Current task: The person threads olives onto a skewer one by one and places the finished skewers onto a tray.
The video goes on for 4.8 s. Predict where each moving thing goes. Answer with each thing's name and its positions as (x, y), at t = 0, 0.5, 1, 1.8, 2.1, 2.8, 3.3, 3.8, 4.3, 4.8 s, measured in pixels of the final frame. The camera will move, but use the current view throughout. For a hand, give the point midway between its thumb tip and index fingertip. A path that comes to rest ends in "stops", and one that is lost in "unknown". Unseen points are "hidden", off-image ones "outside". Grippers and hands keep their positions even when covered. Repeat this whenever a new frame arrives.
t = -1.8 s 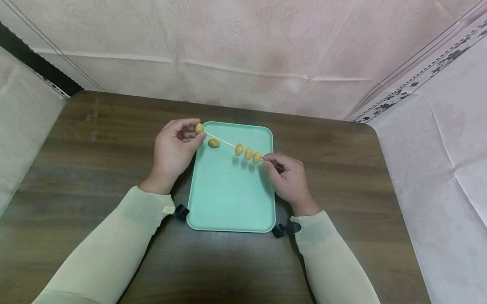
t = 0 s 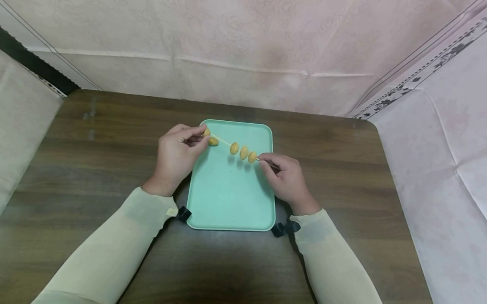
wooden skewer with olives: (243, 153) (243, 153) (243, 153) (242, 153) (243, 153) (247, 150) (258, 141) stops
yellow-green olive: (206, 133) (215, 137) (219, 140) (223, 143) (223, 143) (228, 142) (240, 131) (238, 133) (240, 134) (238, 137)
yellow-green olive: (213, 142) (213, 142) (213, 142) (213, 142) (213, 142) (213, 142) (213, 142) (214, 142) (211, 131) (207, 126)
left hand: (206, 132) (214, 137) (219, 140) (223, 144) (224, 143) (223, 141) (212, 135) (213, 142) (212, 134) (209, 125)
right hand: (257, 161) (256, 161) (256, 161) (256, 162) (256, 161) (260, 158) (271, 151) stops

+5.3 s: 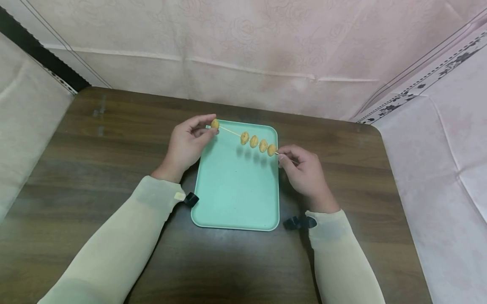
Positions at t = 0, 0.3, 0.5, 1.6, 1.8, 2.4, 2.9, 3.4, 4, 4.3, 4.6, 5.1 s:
wooden skewer with olives: (263, 146) (263, 146) (262, 147) (256, 150) (256, 151) (255, 150) (254, 151) (253, 151) (253, 151) (253, 151) (250, 153) (244, 160)
yellow-green olive: (245, 138) (245, 138) (243, 139) (238, 143) (238, 142) (237, 142) (236, 142) (236, 142) (235, 143) (235, 143) (234, 143) (232, 146)
yellow-green olive: (215, 124) (215, 125) (216, 127) (216, 129) (218, 131) (221, 133) (224, 134) (226, 136) stops
left hand: (215, 123) (215, 124) (214, 125) (216, 130) (217, 131) (221, 132) (224, 134) (226, 136) stops
right hand: (277, 154) (277, 155) (276, 155) (270, 158) (270, 158) (269, 158) (268, 159) (267, 159) (266, 159) (266, 160) (263, 163) (255, 178)

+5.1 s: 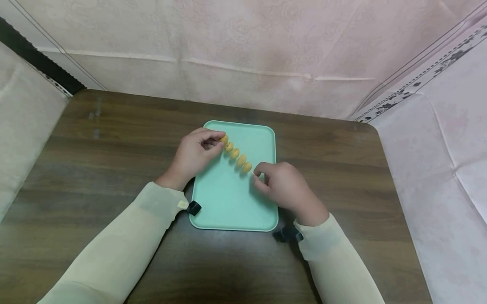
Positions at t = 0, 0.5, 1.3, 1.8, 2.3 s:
yellow-green olive: (229, 147) (242, 148) stops
yellow-green olive: (224, 140) (240, 141) stops
right hand: (252, 179) (259, 180) (248, 188) (246, 188) (244, 188)

